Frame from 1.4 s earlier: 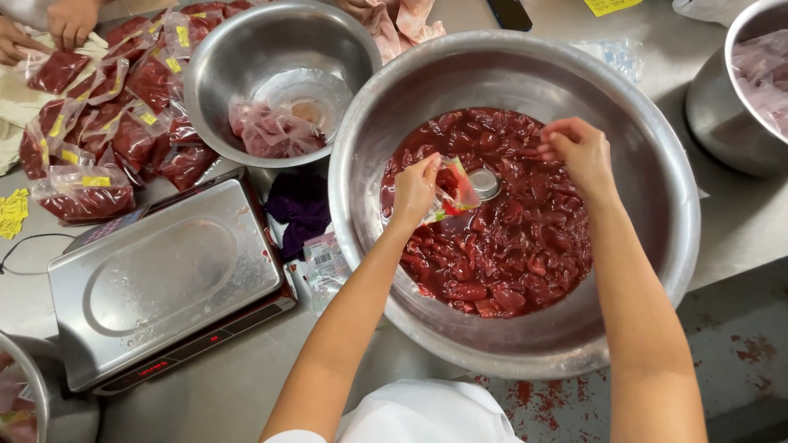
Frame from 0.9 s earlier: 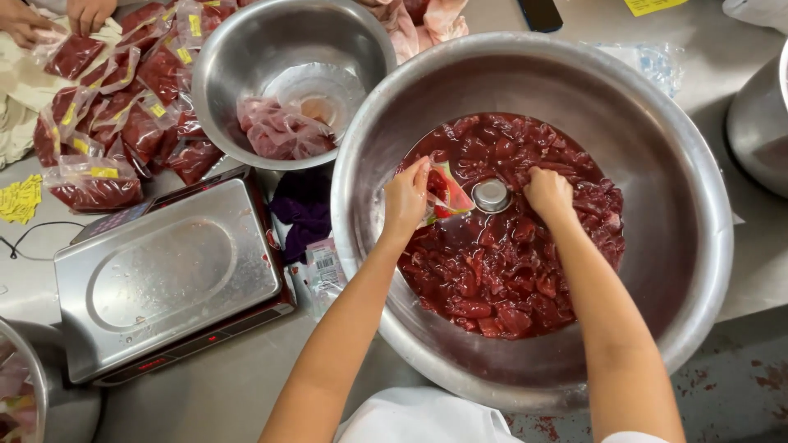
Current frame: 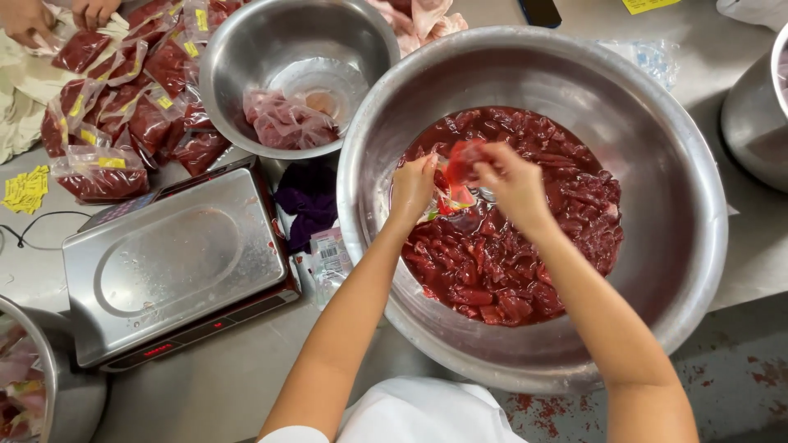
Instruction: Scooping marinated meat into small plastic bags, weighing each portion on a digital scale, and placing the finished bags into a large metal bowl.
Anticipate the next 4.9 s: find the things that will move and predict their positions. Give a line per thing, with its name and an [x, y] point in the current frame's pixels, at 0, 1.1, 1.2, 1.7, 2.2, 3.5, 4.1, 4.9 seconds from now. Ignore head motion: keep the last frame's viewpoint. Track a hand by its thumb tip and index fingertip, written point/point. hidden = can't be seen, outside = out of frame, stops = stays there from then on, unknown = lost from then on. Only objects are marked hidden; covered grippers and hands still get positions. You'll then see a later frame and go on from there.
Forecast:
small printed plastic bag of meat: [448, 192] [446, 183] [397, 181] [169, 262] [160, 260] [392, 166] [435, 171] [438, 179]
left hand: [437, 159]/[440, 159] [432, 148]/[439, 151] [373, 154]/[385, 153] [193, 235]/[190, 232] [193, 233]/[162, 209] [371, 134]/[381, 125] [438, 162]/[445, 152] [421, 156]/[429, 147]
right hand: [473, 169]/[475, 151] [481, 182]/[479, 176] [477, 185]/[464, 181] [447, 240]/[448, 231] [443, 242]/[442, 227] [459, 167]/[453, 167] [439, 189]/[441, 189] [496, 161]/[488, 150]

